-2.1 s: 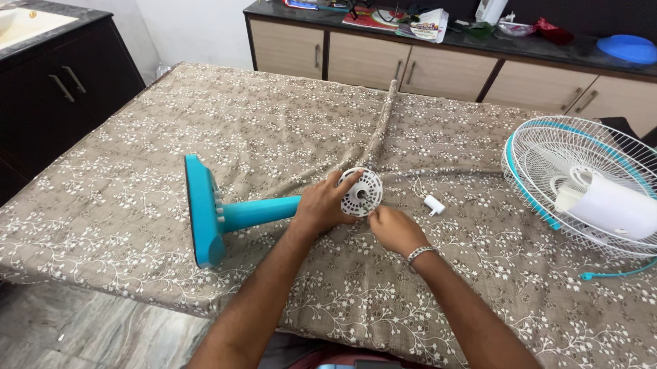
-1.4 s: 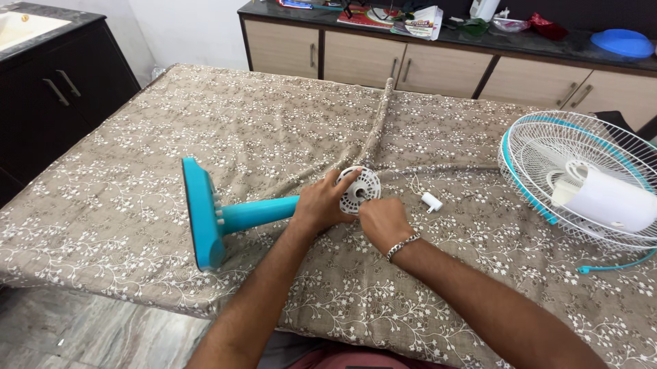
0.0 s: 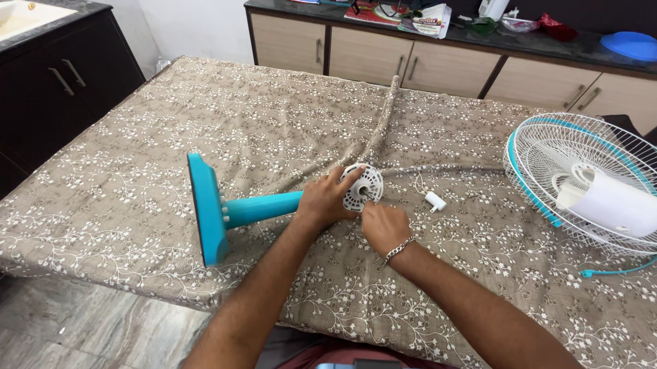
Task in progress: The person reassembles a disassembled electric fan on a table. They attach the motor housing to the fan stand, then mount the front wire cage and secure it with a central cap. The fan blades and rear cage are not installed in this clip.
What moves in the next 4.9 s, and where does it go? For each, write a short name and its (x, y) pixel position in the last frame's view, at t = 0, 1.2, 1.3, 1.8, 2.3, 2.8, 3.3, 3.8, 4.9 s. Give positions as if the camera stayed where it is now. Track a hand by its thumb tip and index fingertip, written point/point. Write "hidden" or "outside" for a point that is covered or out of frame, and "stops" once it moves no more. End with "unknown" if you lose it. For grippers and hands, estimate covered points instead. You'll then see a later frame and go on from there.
green-handled screwdriver: hidden (370, 199) (371, 200) (373, 201) (372, 202) (372, 204) (370, 204) (411, 205) (396, 206)
left hand: (357, 218)/(363, 168) (359, 217)/(364, 169) (359, 219)/(364, 170) (356, 219)/(365, 171) (357, 219)/(365, 172) (358, 218)/(366, 171) (353, 217)/(364, 171) (361, 228)/(358, 163) (344, 218)/(353, 165)
right hand: (369, 213)/(373, 213) (371, 213)/(375, 215) (372, 212)/(375, 221) (375, 208)/(370, 214) (376, 218)/(379, 217) (367, 209)/(368, 215) (372, 210)/(367, 212) (396, 198)/(399, 200) (378, 202)/(388, 204)

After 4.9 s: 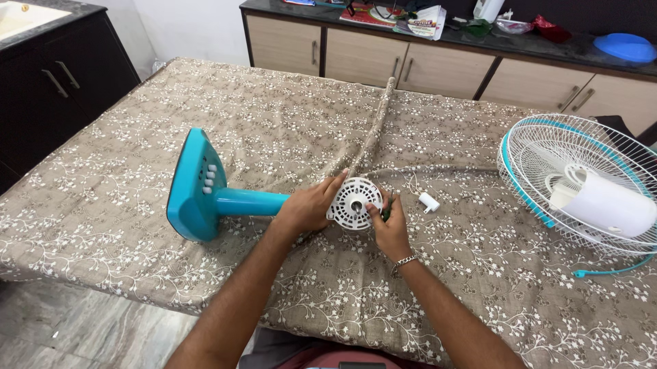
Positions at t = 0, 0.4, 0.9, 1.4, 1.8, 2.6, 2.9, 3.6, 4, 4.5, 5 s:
teal fan stand with motor: (255, 203) (255, 201) (255, 202) (253, 202) (255, 197) (259, 183) stops
green-handled screwdriver: (387, 209) (387, 210) (386, 211) (386, 212) (386, 215) (398, 214) (413, 217) (448, 224) stops
white plastic motor housing cover: (607, 206) (607, 206) (607, 206) (607, 206) (607, 206) (607, 206) (607, 206) (607, 206) (614, 193) (618, 211) (633, 195)
left hand: (335, 222)/(344, 168) (337, 219)/(343, 169) (328, 229)/(342, 177) (262, 207)/(264, 210) (260, 189)/(266, 191) (259, 176)/(266, 176) (272, 179)/(280, 185) (318, 197)/(326, 201) (320, 194)/(329, 205) (318, 194)/(329, 203) (323, 211)/(308, 226)
right hand: (369, 205)/(379, 207) (369, 205)/(377, 204) (366, 206)/(373, 196) (366, 208)/(372, 196) (366, 213)/(372, 200) (383, 210)/(385, 215) (439, 209)/(444, 188) (503, 196)/(545, 184) (584, 189)/(634, 191) (602, 198)/(629, 205) (631, 191)/(643, 193)

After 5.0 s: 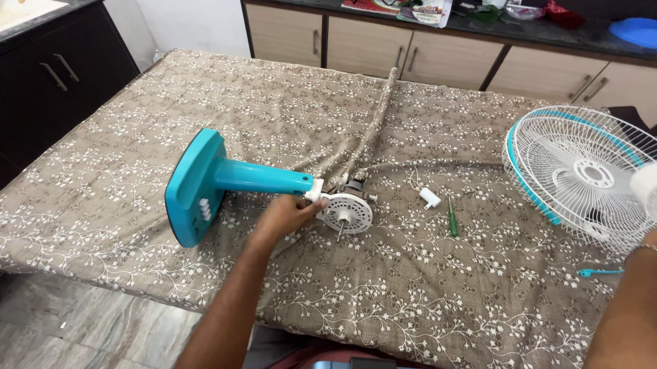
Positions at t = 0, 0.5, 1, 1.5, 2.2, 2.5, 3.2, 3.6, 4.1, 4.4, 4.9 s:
teal fan stand with motor: (257, 177) (255, 177) (255, 177) (255, 177) (257, 176) (257, 177) (240, 163) (252, 160) (261, 165) stops
white plastic motor housing cover: (646, 188) (456, 160) (376, 180) (392, 178) (416, 183) (406, 186) (415, 185) (403, 184) (372, 194) (368, 199) (367, 203)
left hand: (324, 207)/(308, 221) (345, 152)/(346, 148) (365, 167)/(346, 150) (309, 164)/(302, 170) (301, 176)/(302, 184) (300, 171)/(300, 181) (279, 161)/(294, 163) (286, 165)/(305, 165) (297, 176)/(314, 178) (298, 177)/(309, 180) (299, 176)/(301, 173)
right hand: (644, 183)/(656, 186) (496, 167)/(503, 160) (422, 207)/(423, 176) (412, 177)/(442, 145) (447, 182)/(446, 166) (430, 179)/(440, 169) (436, 187)/(458, 174) (424, 189)/(440, 176) (389, 200)/(412, 173) (386, 202)/(406, 176) (385, 207)/(406, 179)

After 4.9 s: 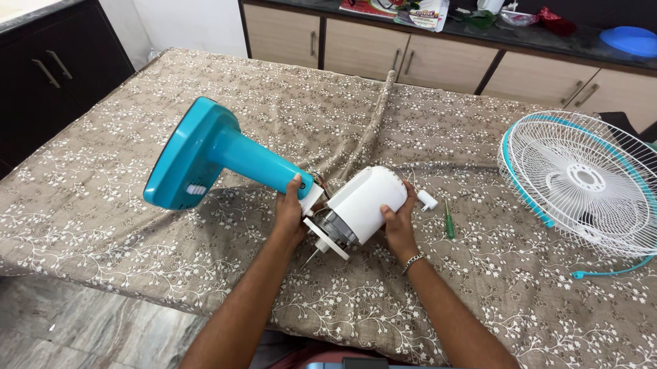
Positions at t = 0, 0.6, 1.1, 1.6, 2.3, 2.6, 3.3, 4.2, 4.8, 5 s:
teal fan stand with motor: (257, 162) (253, 162) (247, 162) (245, 156) (249, 160) (250, 161) (263, 158) (263, 159) (259, 154) (259, 154)
white plastic motor housing cover: (368, 203) (354, 210) (344, 201) (332, 201) (328, 212) (335, 211) (345, 215) (345, 214) (355, 199) (343, 206)
left hand: (297, 175)/(299, 172) (300, 176)/(301, 173) (280, 163)/(299, 173) (273, 158)/(300, 171) (281, 166)/(297, 175) (288, 172)/(301, 178) (310, 197)/(290, 182) (310, 202)/(289, 183) (306, 196)/(293, 178) (305, 194)/(292, 177)
right hand: (382, 208)/(404, 180) (363, 211)/(388, 184) (355, 239)/(388, 174) (348, 234)/(370, 176) (346, 244)/(357, 186) (362, 210)/(376, 168) (367, 205)/(370, 183) (368, 197)/(373, 182) (384, 184)/(386, 171) (374, 187)/(376, 173)

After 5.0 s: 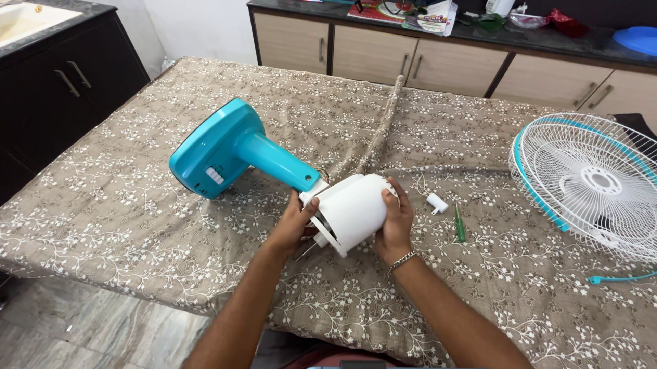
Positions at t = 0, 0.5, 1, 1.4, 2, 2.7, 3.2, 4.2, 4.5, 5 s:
left hand: (316, 199)/(304, 182) (326, 205)/(299, 181) (328, 211)/(307, 189) (343, 233)/(296, 196) (345, 235)/(309, 196) (335, 228)/(302, 201) (318, 220)/(305, 204) (310, 187)/(298, 186) (303, 177)/(293, 190) (278, 158)/(289, 168)
right hand: (386, 192)/(388, 178) (381, 193)/(385, 175) (385, 197)/(381, 184) (382, 201)/(381, 189) (369, 209)/(380, 187) (374, 205)/(382, 190) (384, 197)/(385, 181) (346, 230)/(375, 185) (324, 229)/(362, 179) (338, 223)/(368, 192)

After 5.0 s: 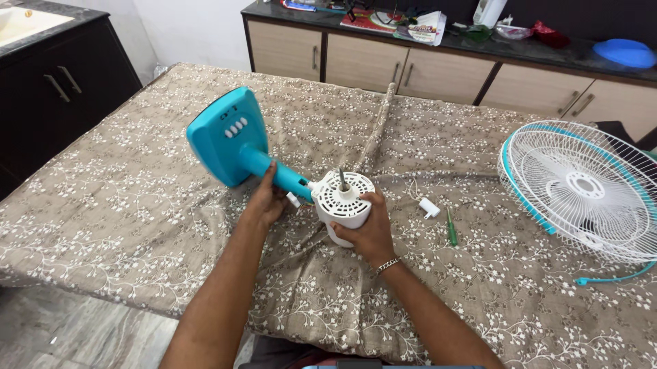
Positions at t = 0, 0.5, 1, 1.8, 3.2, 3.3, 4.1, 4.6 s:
teal fan stand with motor: (269, 169) (263, 195) (266, 213) (266, 213) (264, 212) (264, 212) (254, 193) (262, 210)
white plastic motor housing cover: (344, 220) (364, 224) (363, 227) (367, 228) (366, 225) (366, 226) (366, 203) (363, 209)
left hand: (273, 162)/(283, 171) (270, 190)/(274, 190) (297, 229)/(283, 233) (347, 220)/(352, 179) (314, 246)/(312, 205) (312, 248)/(312, 205) (306, 212)/(313, 187) (309, 231)/(315, 193)
right hand: (333, 226)/(361, 195) (369, 228)/(390, 188) (369, 234)/(386, 189) (381, 212)/(386, 186) (357, 240)/(398, 196) (355, 239)/(394, 199) (364, 210)/(407, 161) (353, 227)/(388, 167)

